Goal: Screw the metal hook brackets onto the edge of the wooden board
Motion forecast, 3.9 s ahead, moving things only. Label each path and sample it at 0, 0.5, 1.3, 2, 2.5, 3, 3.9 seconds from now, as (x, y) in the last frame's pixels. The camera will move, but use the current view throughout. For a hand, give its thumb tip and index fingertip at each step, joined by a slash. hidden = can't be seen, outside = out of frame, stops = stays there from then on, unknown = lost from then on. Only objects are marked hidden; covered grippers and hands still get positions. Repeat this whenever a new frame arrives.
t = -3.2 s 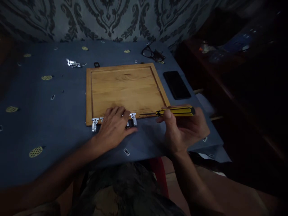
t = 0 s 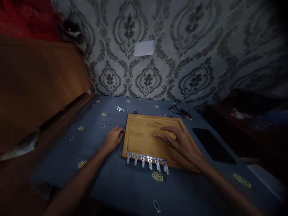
silver metal hook bracket: (122, 110) (122, 110) (122, 110) (121, 111) (121, 112) (124, 123) (137, 141)
left hand: (125, 135)/(123, 131) (122, 134)/(124, 134) (122, 133)/(124, 134) (122, 133)/(124, 134) (122, 133)/(124, 134) (121, 128)/(120, 124) (136, 143)/(134, 142)
right hand: (160, 133)/(159, 129) (122, 112)/(123, 109) unknown

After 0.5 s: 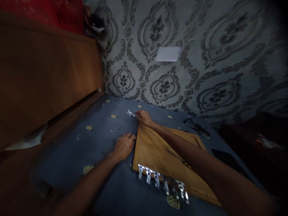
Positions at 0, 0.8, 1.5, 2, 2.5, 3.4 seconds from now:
silver metal hook bracket: (132, 115) (132, 115) (132, 115) (132, 117) (136, 130) (157, 157)
left hand: (132, 141)/(134, 142) (132, 141)/(134, 142) (132, 141)/(134, 142) (132, 141)/(134, 142) (132, 135)/(132, 130) (156, 159)/(149, 155)

